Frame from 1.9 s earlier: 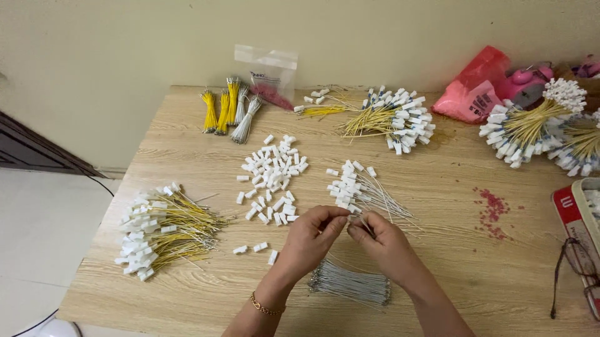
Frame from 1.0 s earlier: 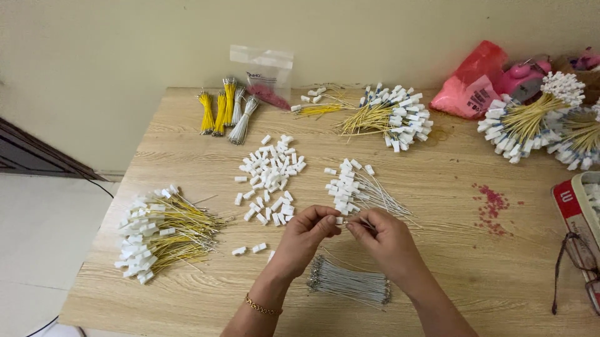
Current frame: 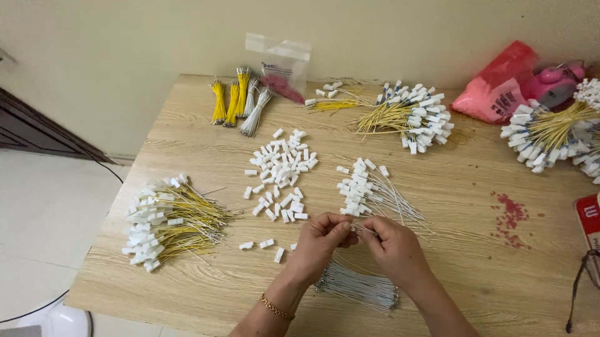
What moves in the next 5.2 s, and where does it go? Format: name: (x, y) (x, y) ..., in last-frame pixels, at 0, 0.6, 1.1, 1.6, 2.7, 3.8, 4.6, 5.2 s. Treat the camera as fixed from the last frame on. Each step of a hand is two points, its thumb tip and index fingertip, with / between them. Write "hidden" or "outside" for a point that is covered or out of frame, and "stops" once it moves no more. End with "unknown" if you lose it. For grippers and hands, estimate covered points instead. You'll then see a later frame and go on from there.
small bunch of grey wires: (368, 231) (375, 222) (380, 214) (381, 221) (382, 226) (368, 227) (375, 225) (380, 224)
left hand: (346, 225)/(351, 223) (306, 193)/(296, 187) (299, 192)/(304, 183) (310, 198)/(310, 193) (340, 223)/(344, 215) (342, 223)/(346, 215) (292, 194)/(285, 191) (296, 189)/(294, 188)
right hand: (360, 232)/(360, 230) (375, 208)/(371, 201) (371, 215)/(367, 219) (368, 223)/(367, 223) (368, 230)/(367, 227) (358, 228)/(358, 224) (373, 218)/(370, 206) (368, 226)/(363, 223)

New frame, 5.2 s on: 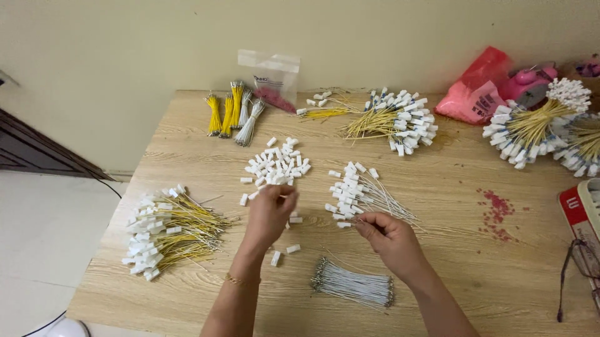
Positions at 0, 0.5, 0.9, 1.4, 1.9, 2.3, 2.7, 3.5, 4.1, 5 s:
white plastic connector: hidden hidden hidden hidden hidden hidden hidden (327, 216) (330, 219) (340, 223)
small bunch of grey wires: (371, 225) (364, 228) (365, 230) (365, 229) (361, 233) hidden hidden (358, 229) stops
left hand: (290, 194)/(288, 193) (325, 226)/(330, 216) (323, 224)/(328, 214) (328, 226)/(331, 214) (327, 228)/(330, 219) (304, 213)/(302, 201) (296, 216)/(291, 214) (316, 211)/(324, 204) (321, 216)/(323, 210) (331, 221)/(332, 215)
right hand: (359, 227)/(355, 224) (352, 233)/(352, 229) (353, 234)/(354, 231) (354, 232)/(354, 230) (351, 236)/(353, 230) (358, 218)/(355, 214) (357, 219)/(354, 208) (345, 231)/(345, 227) (349, 229)/(353, 225) (350, 229)/(353, 226)

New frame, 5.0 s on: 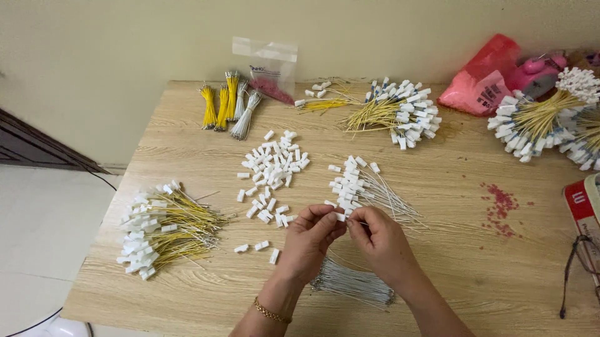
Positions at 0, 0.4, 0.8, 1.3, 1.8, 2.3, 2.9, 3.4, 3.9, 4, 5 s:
white plastic connector: hidden hidden hidden (307, 207) (330, 215) (333, 217) (334, 218) (338, 219) (344, 221) (345, 221) hidden
left hand: (331, 215)/(332, 209) (324, 210)/(325, 198) (297, 217)/(292, 207) (307, 211)/(309, 198) (320, 212)/(323, 207) (323, 214)/(325, 209) (324, 215)/(326, 211) (329, 217)/(331, 211) (335, 221)/(336, 215) (336, 219)/(337, 214) (300, 204)/(295, 200)
right hand: (350, 224)/(353, 220) (359, 204)/(362, 204) (338, 245)/(343, 242) (344, 232)/(348, 234) (348, 228)/(346, 220) (349, 227)/(351, 220) (348, 230)/(351, 225) (352, 227)/(354, 223) (351, 227)/(354, 223) (353, 227)/(355, 223) (337, 258)/(346, 259)

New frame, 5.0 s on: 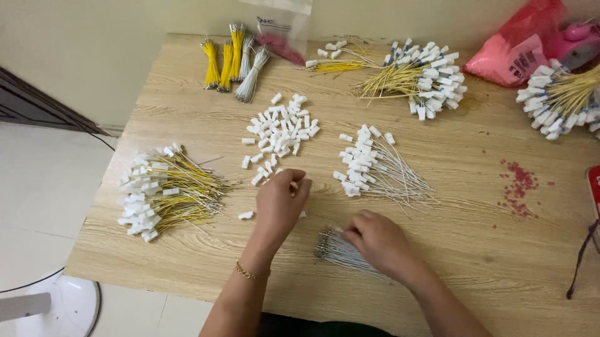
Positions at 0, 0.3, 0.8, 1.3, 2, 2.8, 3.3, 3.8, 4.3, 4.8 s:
white plastic connector: hidden (327, 191) (353, 204) (348, 203) (356, 215) (344, 200) (350, 203) (355, 204) hidden hidden
white plastic connector: hidden hidden (292, 197) (292, 197) (292, 197) (292, 197) (292, 197) (292, 197) (311, 201) (333, 205)
small bunch of grey wires: (341, 231) (365, 204) (374, 209) (379, 205) (378, 208) (377, 211) (378, 208) (374, 209) (377, 206) (381, 203)
left hand: (306, 180)/(302, 176) (327, 197)/(330, 186) (350, 204)/(354, 204) (341, 198)/(349, 192) (352, 204)/(357, 204) (331, 191)/(339, 187) (339, 196)/(343, 193) (344, 196)/(346, 196) (309, 190)/(303, 175) (323, 197)/(320, 181)
right hand: (343, 238)/(351, 239) (364, 212)/(363, 205) (365, 212)/(363, 208) (368, 210)/(365, 206) (365, 212)/(364, 211) (362, 212)/(360, 209) (363, 211)/(362, 208) (362, 211)/(364, 212) (378, 186)/(376, 184) (377, 197)/(375, 199)

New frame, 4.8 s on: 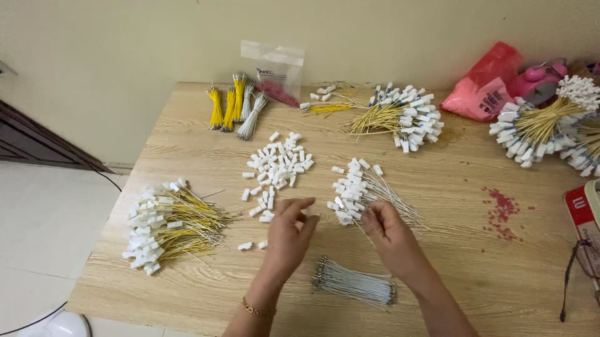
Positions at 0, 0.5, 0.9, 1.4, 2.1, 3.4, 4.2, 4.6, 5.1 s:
white plastic connector: (324, 225) (345, 228) (346, 230) (336, 217) (341, 219) hidden hidden hidden hidden
white plastic connector: (281, 220) (281, 220) (281, 220) (281, 220) (281, 220) (333, 218) stops
left hand: (316, 218)/(313, 203) (341, 219)/(346, 219) (339, 220)/(345, 219) (330, 216)/(335, 208) (335, 220)/(336, 213) stops
right hand: (365, 216)/(364, 219) (353, 231)/(352, 233) (358, 227)/(354, 223) (353, 230)/(355, 226) (352, 226)/(357, 224) (355, 226)/(353, 222) (355, 228)/(355, 228) stops

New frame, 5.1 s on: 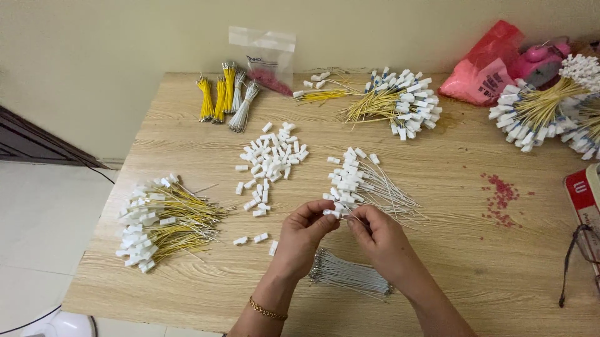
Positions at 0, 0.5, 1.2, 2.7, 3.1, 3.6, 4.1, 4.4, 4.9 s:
white plastic connector: hidden hidden (289, 235) (334, 218) (336, 221) hidden hidden hidden hidden
white plastic connector: (273, 247) (273, 247) (273, 247) (273, 247) (273, 247) hidden hidden hidden (319, 231)
small bunch of grey wires: hidden hidden hidden hidden hidden hidden (331, 261) (346, 250) (356, 230)
left hand: (332, 217)/(333, 207) (337, 218)/(337, 208) (291, 245)/(291, 225) (333, 217)/(330, 211) (341, 220)/(338, 215) (286, 242)/(276, 227) (293, 236)/(289, 229) (305, 233)/(301, 220) (323, 233)/(324, 226)
right hand: (350, 221)/(353, 221) (347, 220)/(352, 217) (349, 209)/(348, 197) (349, 227)/(352, 222) (351, 225)/(352, 222) (357, 204)/(361, 200) (331, 272)/(340, 261) (344, 255)/(350, 255) (353, 236)/(350, 234)

